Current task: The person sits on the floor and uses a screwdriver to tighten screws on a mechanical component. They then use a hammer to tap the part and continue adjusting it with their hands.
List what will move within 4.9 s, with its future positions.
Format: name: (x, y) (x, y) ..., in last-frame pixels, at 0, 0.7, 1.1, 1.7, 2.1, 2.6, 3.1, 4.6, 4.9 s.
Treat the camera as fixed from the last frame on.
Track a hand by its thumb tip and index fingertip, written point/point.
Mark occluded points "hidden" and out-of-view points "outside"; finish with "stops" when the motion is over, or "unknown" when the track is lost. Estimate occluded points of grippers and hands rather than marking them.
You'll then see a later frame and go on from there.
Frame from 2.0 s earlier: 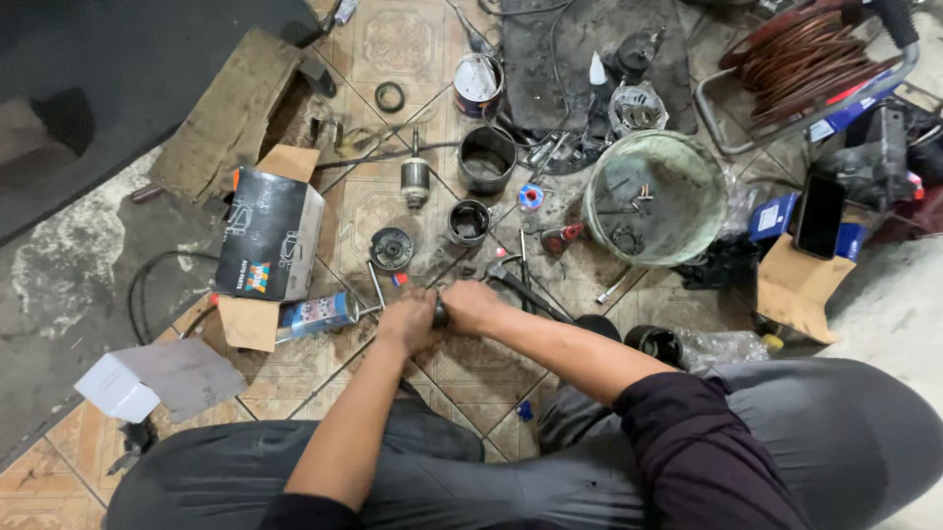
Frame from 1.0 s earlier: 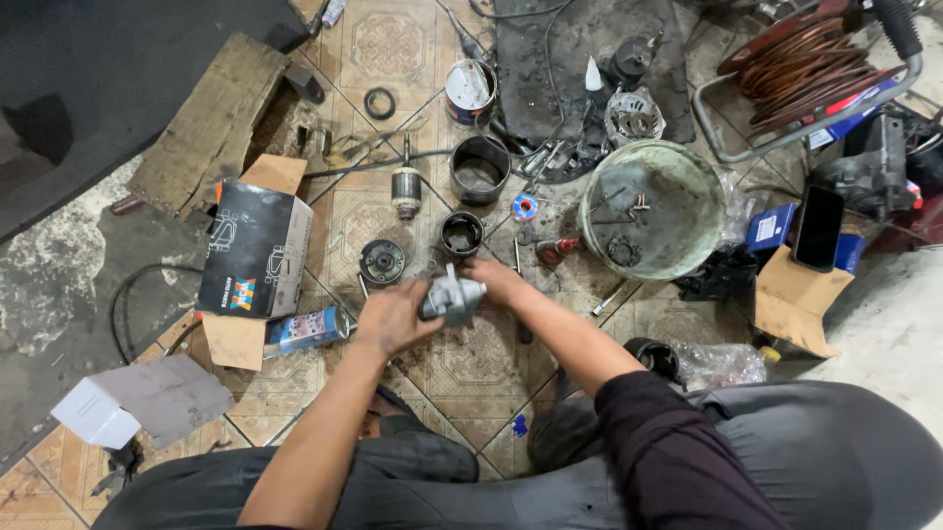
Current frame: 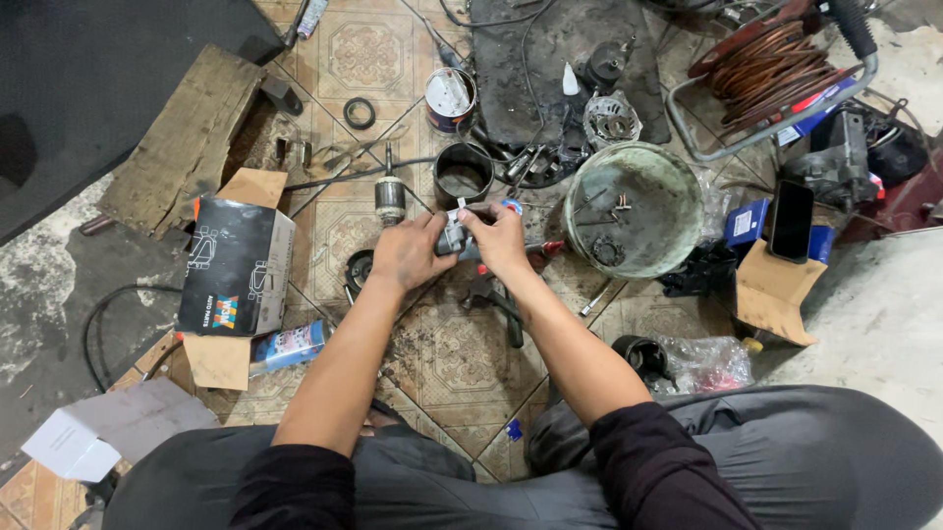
silver starter motor housing: (455, 236) (454, 230) (453, 229) (456, 234) (457, 230) (459, 227) (466, 220) stops
left hand: (454, 258)/(439, 217) (457, 256)/(430, 219) (458, 255)/(429, 201) (456, 255)/(444, 211) (456, 254)/(444, 211) (458, 248)/(446, 206) (462, 243)/(449, 201) stops
right hand: (460, 212)/(462, 212) (458, 212)/(459, 219) (457, 210)/(456, 213) (461, 210)/(458, 217) (461, 202)/(459, 216) (461, 203)/(457, 208) (496, 218)/(490, 210) (472, 234)/(475, 229) (473, 231)/(474, 227)

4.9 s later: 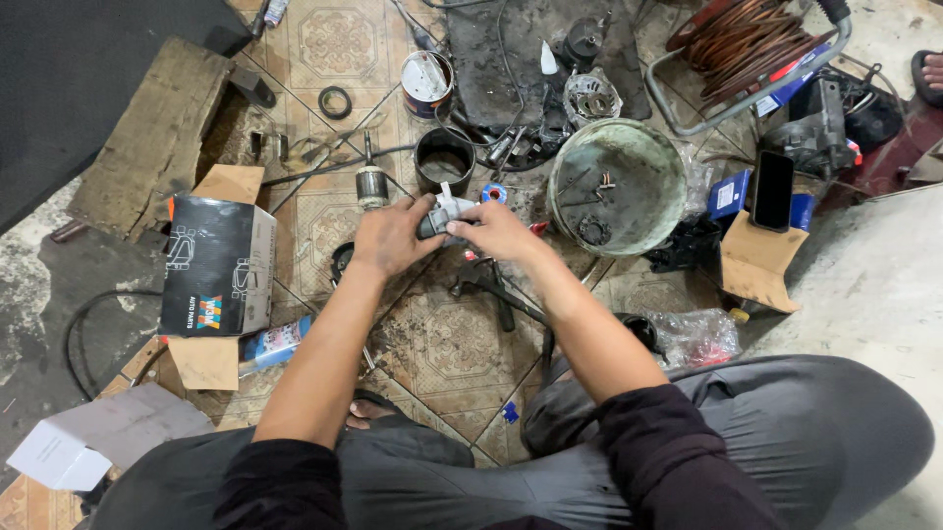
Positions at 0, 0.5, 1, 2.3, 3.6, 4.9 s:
right hand: (453, 228)/(453, 224) (498, 287)/(513, 283) (492, 286)/(495, 277) (632, 239)/(629, 231) (553, 226)/(539, 177) (455, 199)/(455, 201)

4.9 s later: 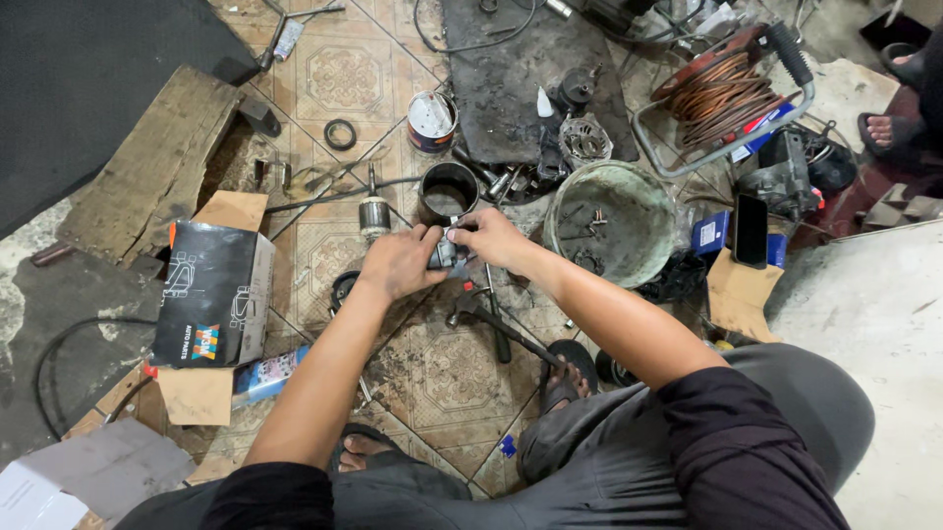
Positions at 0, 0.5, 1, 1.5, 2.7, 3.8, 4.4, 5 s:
long yellow-handled screwdriver: hidden hidden hidden (820, 202) (777, 194) (550, 290) (539, 298) (549, 293)
right hand: (447, 233)/(446, 236) (451, 233)/(449, 233) (555, 145)/(546, 152) (845, 163)/(787, 142) (839, 150)/(806, 130) (581, 310)/(582, 293) (573, 315)/(574, 297) (583, 312)/(585, 294)

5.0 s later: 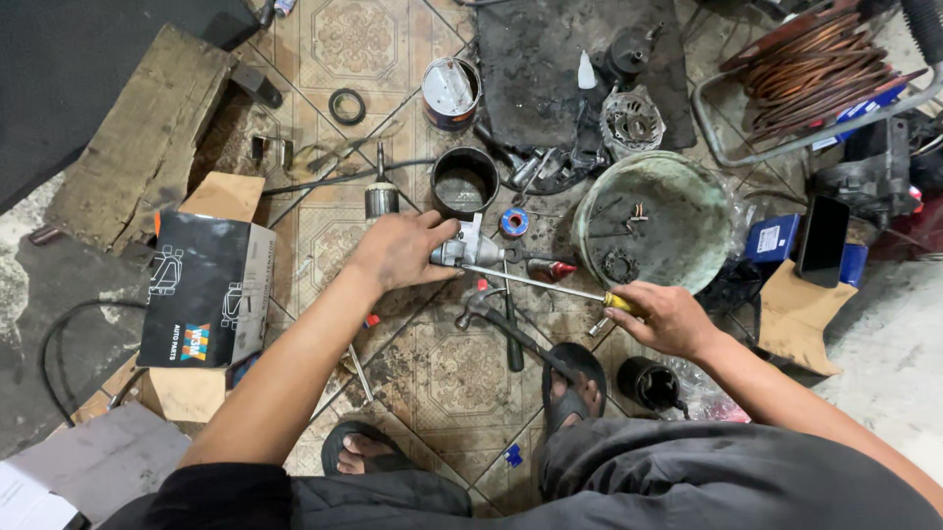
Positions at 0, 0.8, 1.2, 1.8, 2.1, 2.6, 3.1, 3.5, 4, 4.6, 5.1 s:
long yellow-handled screwdriver: (572, 291) (583, 283) (578, 290) (578, 286) (578, 286) (575, 288) (577, 285) (575, 294) (578, 286) (567, 305) (588, 269)
left hand: (455, 274)/(450, 228) (453, 278)/(448, 232) (452, 278)/(451, 233) (453, 278)/(452, 232) (453, 278)/(450, 234) (452, 277)/(450, 234) (452, 277)/(453, 232) (451, 276)/(451, 233) (452, 277)/(451, 234) (450, 293)/(449, 246) (451, 280)/(456, 225)
right hand: (609, 315)/(613, 294) (626, 299)/(641, 277) (617, 310)/(621, 288) (620, 297)/(628, 288) (619, 304)/(627, 287) (615, 309)/(627, 287) (613, 303)/(622, 296) (614, 301)/(617, 303) (611, 310)/(620, 281) (606, 320)/(600, 324) (627, 289)/(628, 271)

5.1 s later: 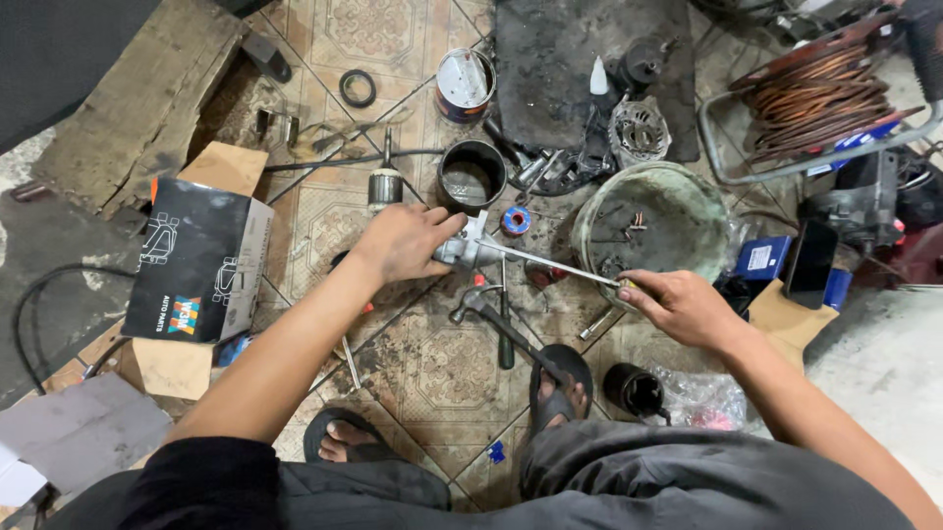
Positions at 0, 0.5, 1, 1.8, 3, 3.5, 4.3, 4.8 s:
long yellow-handled screwdriver: (586, 274) (579, 268) (580, 275) (576, 273) (576, 265) (568, 266) (568, 273) (576, 256)
left hand: (449, 274)/(459, 218) (445, 272)/(459, 225) (446, 274)/(460, 229) (445, 273)/(457, 229) (445, 270)/(456, 224) (439, 273)/(450, 227) (434, 275)/(443, 242) (448, 263)/(441, 225)
right hand: (623, 296)/(625, 279) (614, 292)/(616, 269) (616, 296)/(623, 276) (610, 302)/(628, 271) (609, 279)/(613, 266) (598, 289)/(598, 270) (604, 298)/(607, 269) (611, 279)/(614, 259)

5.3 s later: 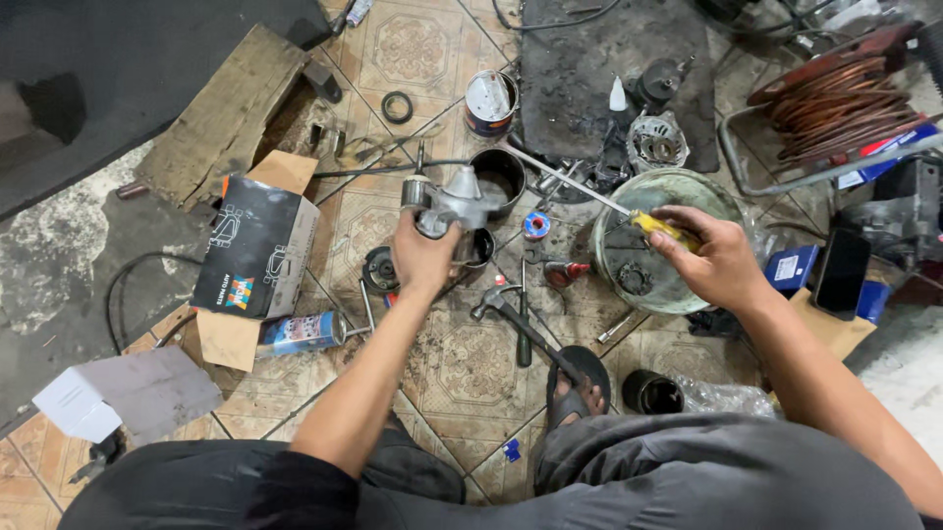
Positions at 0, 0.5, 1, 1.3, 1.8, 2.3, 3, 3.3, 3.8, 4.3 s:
silver starter motor housing: (452, 203) (478, 214) (488, 220) (484, 209) (480, 207) (484, 213) (484, 221) (486, 223) stops
long yellow-handled screwdriver: (607, 203) (602, 207) (616, 212) (644, 193) (547, 120) (522, 123) (511, 134) (501, 139) (508, 147) (522, 149)
left hand: (458, 224)/(428, 210) (488, 239)/(455, 231) (498, 250)/(465, 236) (495, 242)/(457, 226) (497, 233)/(460, 227) (496, 238)/(463, 234) (502, 245)/(461, 248) (502, 248)/(465, 252) (503, 252)/(469, 258) (505, 252)/(473, 256)
right hand: (656, 240)/(658, 213) (650, 248)/(652, 220) (668, 233)/(691, 205) (695, 169)/(728, 136) outside/(561, 26) outside/(532, 42) (531, 17)/(514, 50) (517, 19)/(532, 69) (521, 32)/(545, 77) (541, 26)/(552, 69)

